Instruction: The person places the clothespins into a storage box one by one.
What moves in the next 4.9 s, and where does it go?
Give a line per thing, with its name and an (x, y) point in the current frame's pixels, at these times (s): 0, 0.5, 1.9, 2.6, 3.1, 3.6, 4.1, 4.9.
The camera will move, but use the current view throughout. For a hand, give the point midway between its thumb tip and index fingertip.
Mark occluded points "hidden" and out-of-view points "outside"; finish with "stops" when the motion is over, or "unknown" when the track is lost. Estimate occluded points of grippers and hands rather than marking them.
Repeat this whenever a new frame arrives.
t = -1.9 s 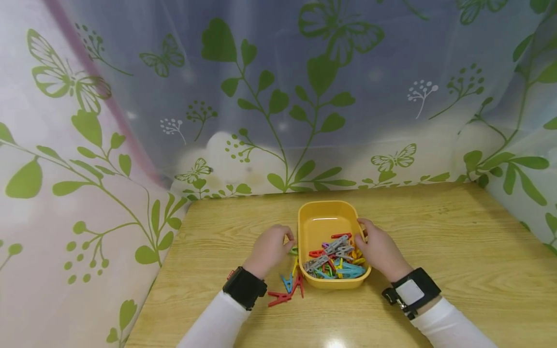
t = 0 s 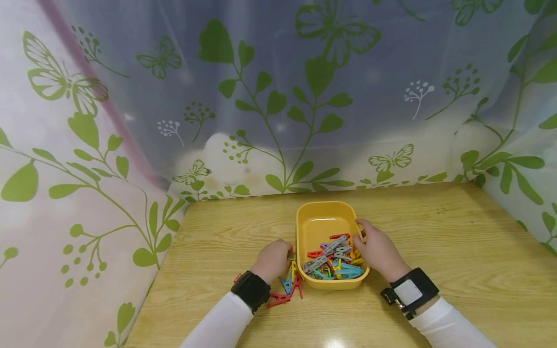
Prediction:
green clothespin: (291, 255) hidden (303, 252) stops
blue clothespin: (286, 284) (286, 284) (286, 284) (286, 284) (286, 284) (286, 283) (286, 283) (284, 252)
left hand: (289, 256) (284, 238) (308, 252) (291, 249) (283, 264) (284, 275) (282, 276) (280, 250)

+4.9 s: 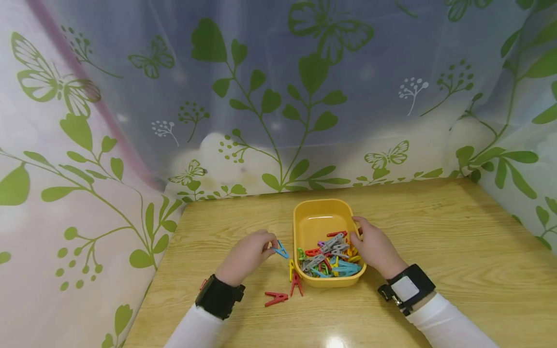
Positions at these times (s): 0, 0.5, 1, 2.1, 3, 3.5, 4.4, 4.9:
blue clothespin: (281, 250) (300, 247) (310, 252) (308, 257) stops
left hand: (277, 249) (295, 246) (303, 249) (296, 245) (289, 270) (289, 271) (286, 271) (283, 267)

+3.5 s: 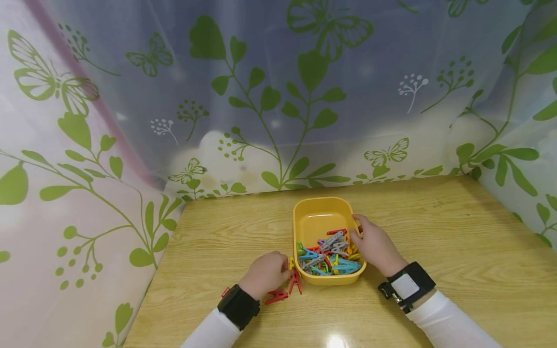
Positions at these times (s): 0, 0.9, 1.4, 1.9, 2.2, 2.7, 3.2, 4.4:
yellow clothespin: (292, 265) (291, 266) (291, 267) (282, 250) (288, 244) (311, 249) (320, 255) (319, 258)
left hand: (289, 269) (286, 269) (283, 265) (274, 250) (280, 245) (301, 248) (308, 253) (304, 251)

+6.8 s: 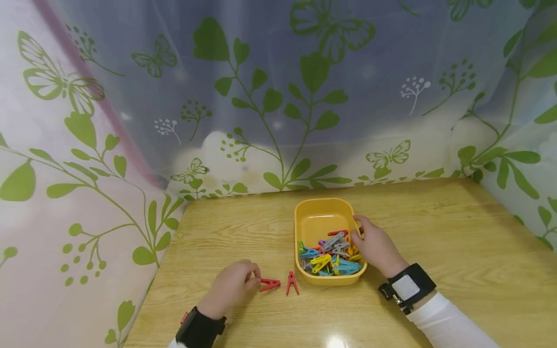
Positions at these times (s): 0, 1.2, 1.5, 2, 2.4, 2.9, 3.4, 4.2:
red clothespin: (270, 284) (315, 256) (316, 256) (309, 259) stops
left hand: (262, 275) (303, 251) (305, 253) (295, 253) (287, 260) (287, 283) (287, 286) unknown

